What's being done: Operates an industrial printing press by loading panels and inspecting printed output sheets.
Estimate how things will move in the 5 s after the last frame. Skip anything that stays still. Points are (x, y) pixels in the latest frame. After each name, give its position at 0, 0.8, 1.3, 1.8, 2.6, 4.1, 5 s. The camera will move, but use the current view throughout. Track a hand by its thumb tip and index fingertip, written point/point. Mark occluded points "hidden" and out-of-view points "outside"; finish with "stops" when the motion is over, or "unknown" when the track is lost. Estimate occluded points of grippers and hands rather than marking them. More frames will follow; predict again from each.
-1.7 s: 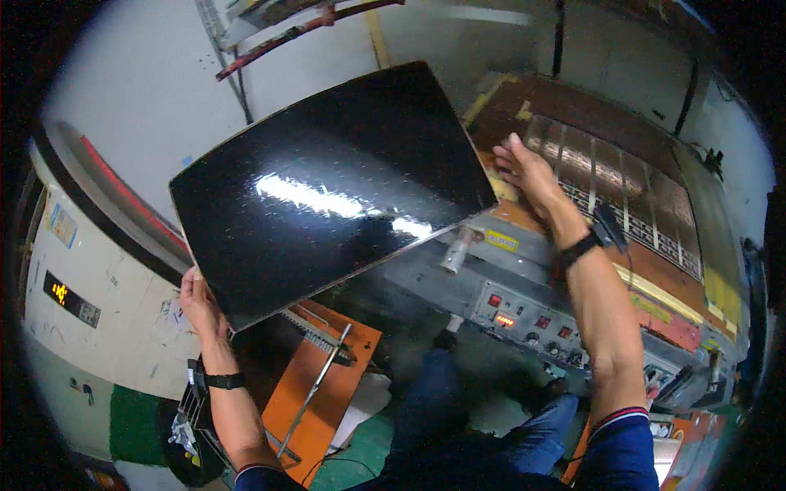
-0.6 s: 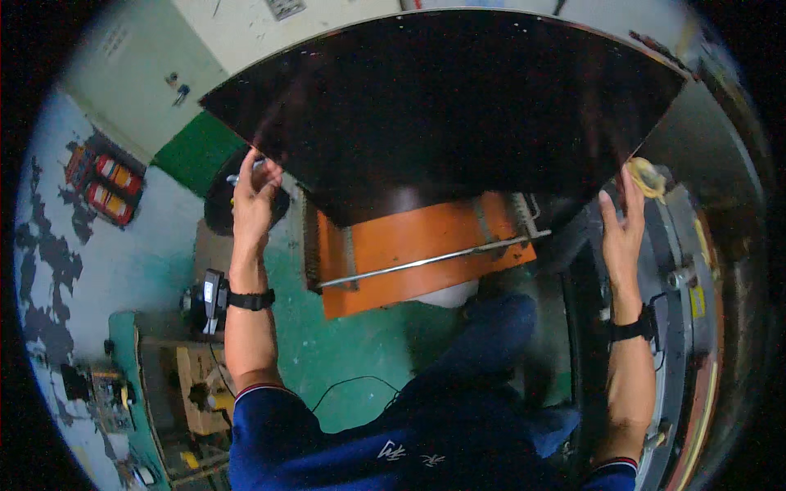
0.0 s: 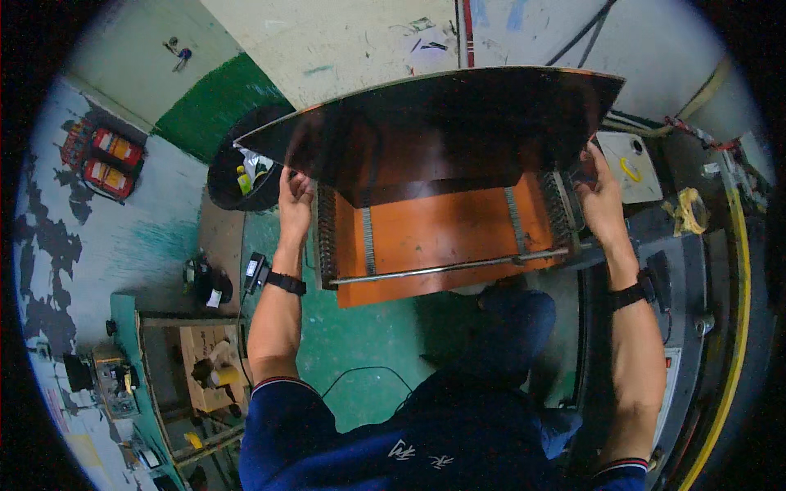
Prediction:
glossy black coated panel: (436, 135) (440, 131) (485, 167) stops
left hand: (308, 190)/(289, 166) (298, 196)/(281, 174) (285, 161)/(270, 138) (712, 222)/(717, 206) unknown
right hand: (581, 187)/(588, 144) (561, 166)/(553, 125) (620, 223)/(627, 190) unknown

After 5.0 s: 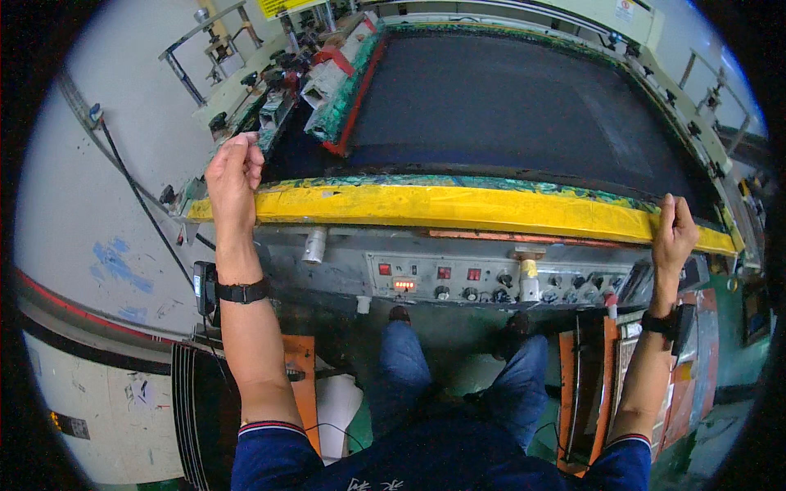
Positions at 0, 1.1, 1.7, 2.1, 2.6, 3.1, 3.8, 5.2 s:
left hand: (240, 137)/(254, 136) (245, 136)/(258, 135) (243, 138)/(257, 136) (242, 139)/(255, 137) (238, 138)/(252, 134) (238, 139)/(251, 136) (238, 138)/(251, 135) (347, 100)/(352, 104)
right hand: (670, 195)/(667, 208) (641, 238)/(640, 222) (640, 241)/(641, 225) unknown

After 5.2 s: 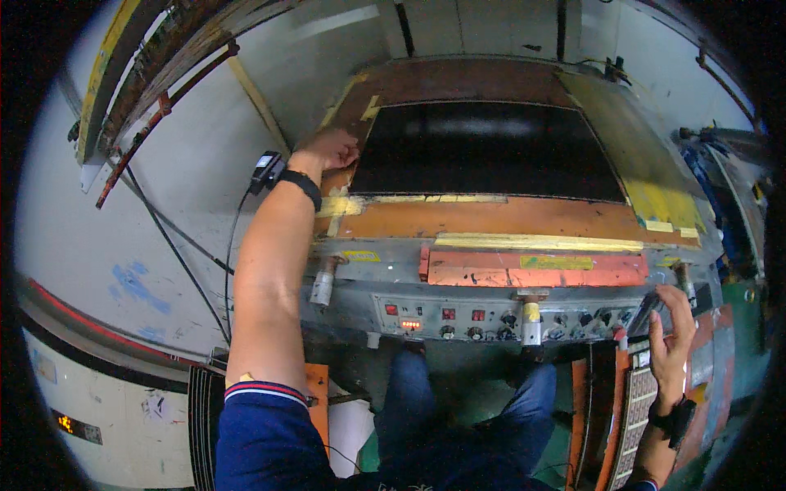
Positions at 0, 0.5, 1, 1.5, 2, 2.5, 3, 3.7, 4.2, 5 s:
copper circuit panel with black coating: (481, 150) (473, 143) (481, 197) (491, 303) (482, 156) (486, 141) (488, 140) (485, 142) stops
left hand: (353, 138)/(358, 141) (313, 147)/(318, 142) (261, 234)/(269, 220) (169, 272)/(187, 244) (313, 149)/(324, 136) (363, 154)/(372, 129) (365, 153)/(370, 128) (365, 158)/(368, 130) (348, 187)/(348, 165) (354, 187)/(352, 168)
right hand: (658, 314)/(661, 293) (647, 146)/(642, 142) (700, 194)/(653, 175) (722, 329)/(706, 262) (650, 162)/(641, 164) (635, 138)/(627, 141) (639, 139)/(630, 139) (638, 144)/(631, 142) (633, 147)/(626, 147) (624, 144)/(619, 144)

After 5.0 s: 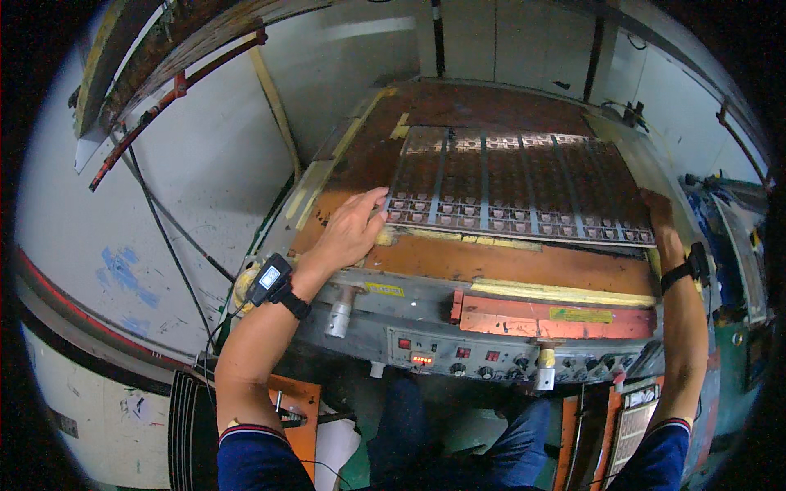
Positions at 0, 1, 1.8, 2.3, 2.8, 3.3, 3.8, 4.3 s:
copper circuit panel with black coating: (516, 182) (556, 203) hidden hidden hidden hidden hidden hidden
patterned copper circuit panel: hidden hidden (602, 461) hidden (656, 421) (538, 420) (517, 345) (499, 370)
left hand: (384, 214)/(382, 192) (388, 406)/(401, 386) (424, 436)/(442, 417) (515, 454)/(541, 437) (523, 426)/(527, 413) (412, 379)/(410, 377) (296, 363)/(314, 346) (325, 386)/(333, 362)
right hand: (643, 196)/(637, 194) (643, 419)/(648, 417) (624, 420)/(628, 421) unknown

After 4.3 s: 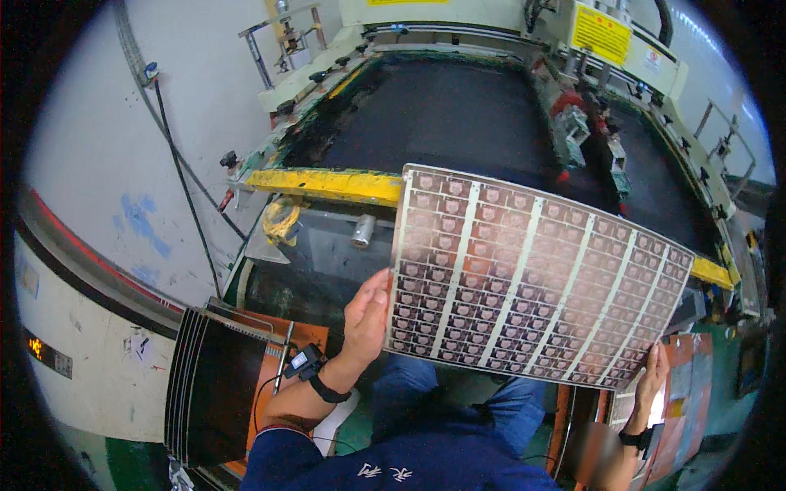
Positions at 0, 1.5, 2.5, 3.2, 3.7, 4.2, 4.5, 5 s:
patterned copper circuit panel: (531, 280) (517, 301) (516, 302) (518, 327) (514, 328) (531, 324) (549, 313) (548, 310)
left hand: (381, 291)/(386, 271) (361, 298)/(367, 297) (360, 299)/(366, 299) (360, 308)/(369, 292) (368, 309)/(376, 290) (366, 310)/(371, 289) (357, 303)/(373, 283) (361, 301)/(375, 283)
right hand: (654, 347)/(648, 340) (626, 349)/(633, 330) (625, 352)/(634, 328) (613, 370)/(624, 347) (612, 371)/(624, 353) (615, 368)/(625, 351) (616, 365)/(626, 344) (620, 365)/(629, 344)

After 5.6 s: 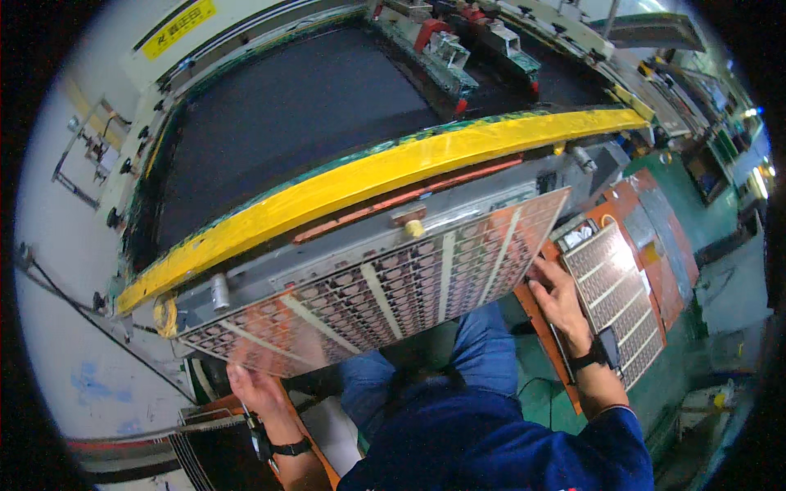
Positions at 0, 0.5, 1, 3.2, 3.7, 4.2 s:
copper circuit panel with black coating: hidden hidden hidden (334, 114) (271, 120) (151, 282)
patterned copper circuit panel: (393, 292) (399, 295) (401, 294) (598, 95) (618, 108) (377, 68)
left hand: (237, 369)/(240, 346) (235, 368)/(239, 347) (236, 368)/(241, 348) (214, 169)/(215, 157) (151, 212)/(163, 199) (115, 401)/(117, 392)
right hand: (535, 283)/(534, 259) (538, 285)/(534, 265) (540, 284)/(535, 267) (690, 162)/(685, 159) (696, 183)/(689, 175) (524, 57)/(507, 60)

